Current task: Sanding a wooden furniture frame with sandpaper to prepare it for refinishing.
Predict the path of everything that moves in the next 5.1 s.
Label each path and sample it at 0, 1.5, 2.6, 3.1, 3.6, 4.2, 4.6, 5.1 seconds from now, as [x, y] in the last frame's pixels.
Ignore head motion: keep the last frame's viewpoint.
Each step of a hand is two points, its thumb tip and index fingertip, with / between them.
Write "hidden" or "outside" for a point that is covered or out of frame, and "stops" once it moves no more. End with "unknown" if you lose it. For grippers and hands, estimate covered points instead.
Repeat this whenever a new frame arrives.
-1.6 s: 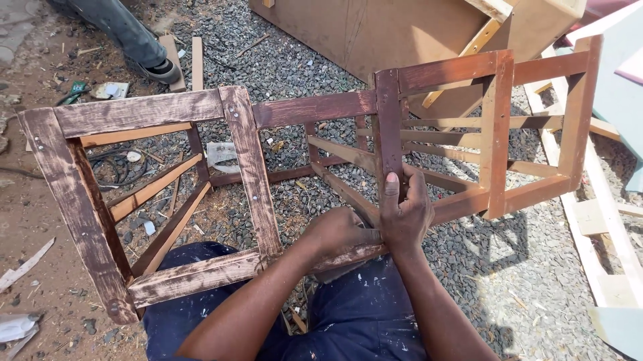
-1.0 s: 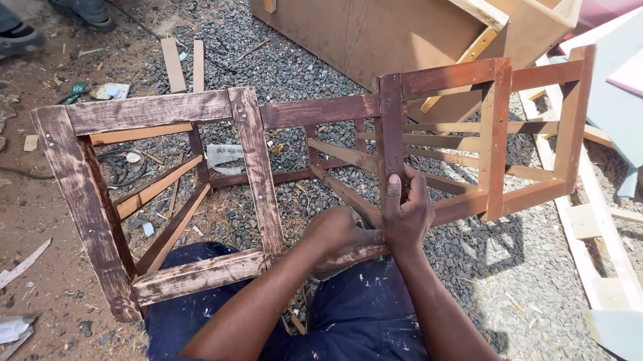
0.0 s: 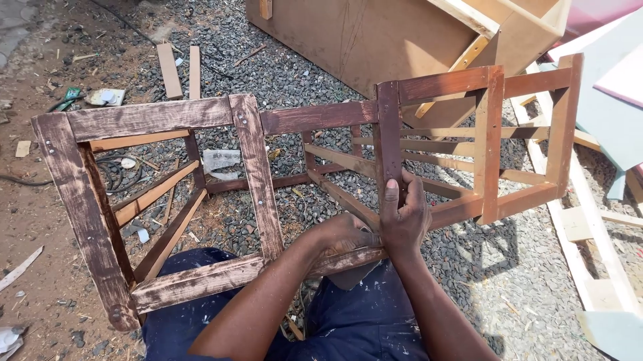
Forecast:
brown wooden slatted rack frame: [390, 153] [389, 153] [377, 158] [383, 160] [373, 171] [373, 162] [373, 164] [375, 158]
dark folded sandpaper sheet: [352, 270] [356, 242] [347, 217] [350, 220] [321, 240] [302, 247] [302, 240] [307, 266]
left hand: [373, 241]/[368, 244] [367, 239]/[355, 239] [354, 207]/[340, 196] [361, 246]/[361, 238] [297, 265]/[296, 255] [287, 273]/[247, 248] [290, 276]/[248, 253] [291, 276]/[253, 251]
right hand: [394, 182]/[398, 172] [393, 182]/[395, 173] [363, 219]/[356, 201] [362, 234]/[351, 216] [319, 246]/[319, 247] [284, 237]/[305, 247] [297, 237]/[309, 240] [288, 237]/[304, 242]

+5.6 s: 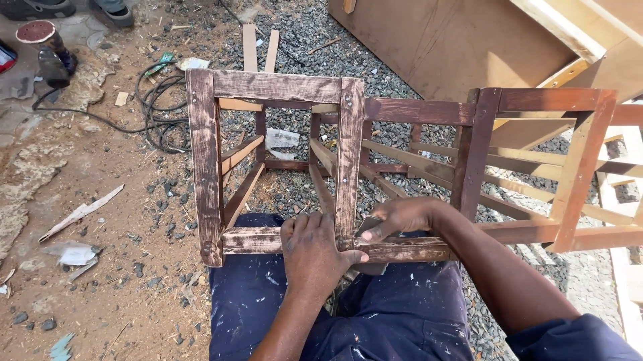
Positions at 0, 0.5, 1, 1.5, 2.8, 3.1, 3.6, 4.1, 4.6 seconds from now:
dark folded sandpaper sheet: [372, 243] [369, 263] [368, 235] [369, 235] [370, 235] [371, 234] [365, 270] [373, 230] [364, 270]
right hand: [363, 234]/[371, 228] [357, 230]/[356, 234] [360, 216]/[362, 217] [364, 220]/[367, 240] [368, 213]/[372, 239] [367, 212]/[375, 238] [360, 223]/[376, 246] [374, 204]/[365, 226] [362, 224]/[374, 245]

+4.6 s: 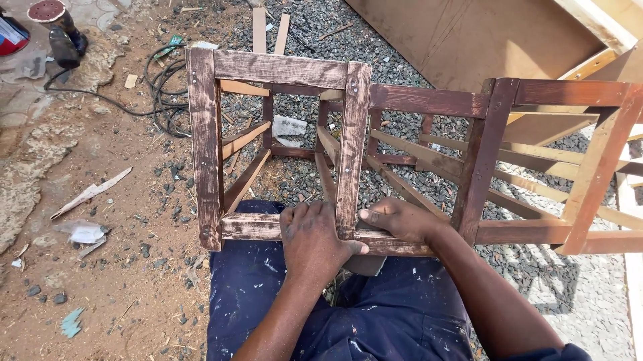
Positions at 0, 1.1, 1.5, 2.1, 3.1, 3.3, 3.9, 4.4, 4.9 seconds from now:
dark folded sandpaper sheet: [367, 259] [364, 262] [376, 220] [373, 266] [374, 220] [372, 221] [376, 220] [370, 223] [382, 259]
right hand: [366, 213]/[378, 235] [360, 218]/[375, 238] [379, 200]/[371, 219] [364, 222]/[380, 239] [376, 203]/[375, 224] [372, 205]/[371, 227] [378, 201]/[375, 222] [368, 211]/[366, 227] [367, 220]/[386, 238]

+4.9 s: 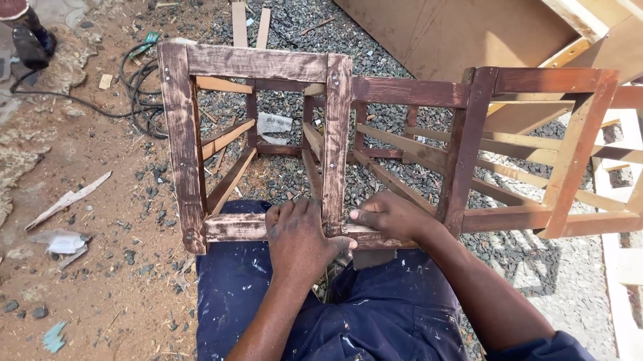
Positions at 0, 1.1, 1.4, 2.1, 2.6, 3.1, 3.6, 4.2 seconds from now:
brown wooden slatted rack frame: [468, 149] [472, 153] [464, 153] [465, 152] [472, 154] [475, 144] [480, 143] [480, 141]
dark folded sandpaper sheet: [374, 253] [379, 185] [376, 180] [391, 180] [410, 187] [429, 205] [411, 254] [418, 210]
left hand: [356, 241]/[319, 209] [356, 245]/[317, 188] [387, 238]/[373, 225] [390, 227]/[394, 222] [409, 234]/[410, 231] [415, 212]/[427, 199] [433, 227]/[421, 235] [427, 218]/[407, 231]
right hand: [357, 215]/[377, 231] [406, 162]/[397, 177] [418, 158]/[400, 172] [398, 182]/[407, 176] [426, 199]/[433, 190] [434, 207]/[436, 198] [475, 176]/[486, 164] [475, 175]/[486, 161]

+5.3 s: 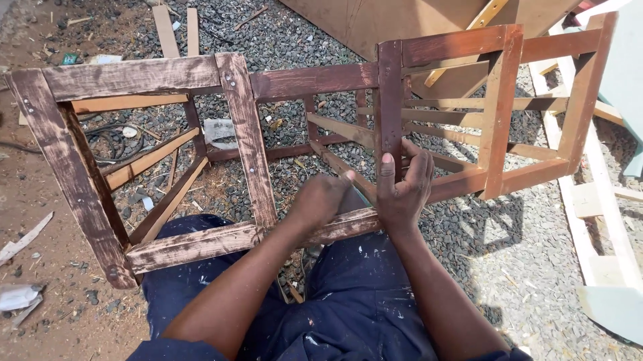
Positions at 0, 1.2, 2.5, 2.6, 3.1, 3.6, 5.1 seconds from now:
dark folded sandpaper sheet: [350, 202] [335, 245] [338, 226] [329, 242] [325, 244] [336, 205] [324, 239]
left hand: [352, 182]/[345, 207] [363, 203]/[352, 229] [372, 220]/[340, 214] [370, 224]/[343, 218] [348, 216]/[334, 223] [342, 190]/[325, 201] [337, 204]/[328, 210]

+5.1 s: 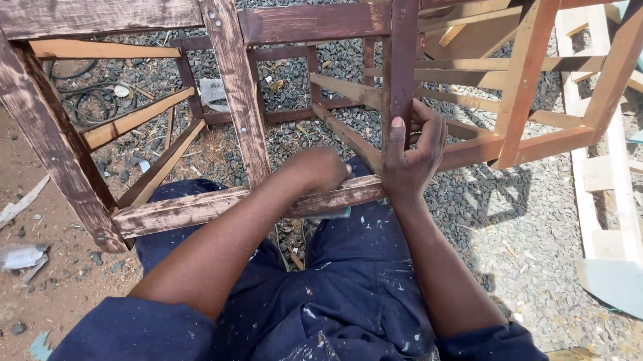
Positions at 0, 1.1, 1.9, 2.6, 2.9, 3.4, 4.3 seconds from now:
dark folded sandpaper sheet: [327, 209] [325, 212] [329, 170] [341, 168] [350, 170] [345, 166] [319, 212]
left hand: [342, 173]/[332, 179] [355, 170]/[335, 188] [344, 150]/[328, 161] [346, 148]/[335, 163] [354, 152]/[338, 164] [347, 143]/[334, 154] [328, 178]/[323, 186]

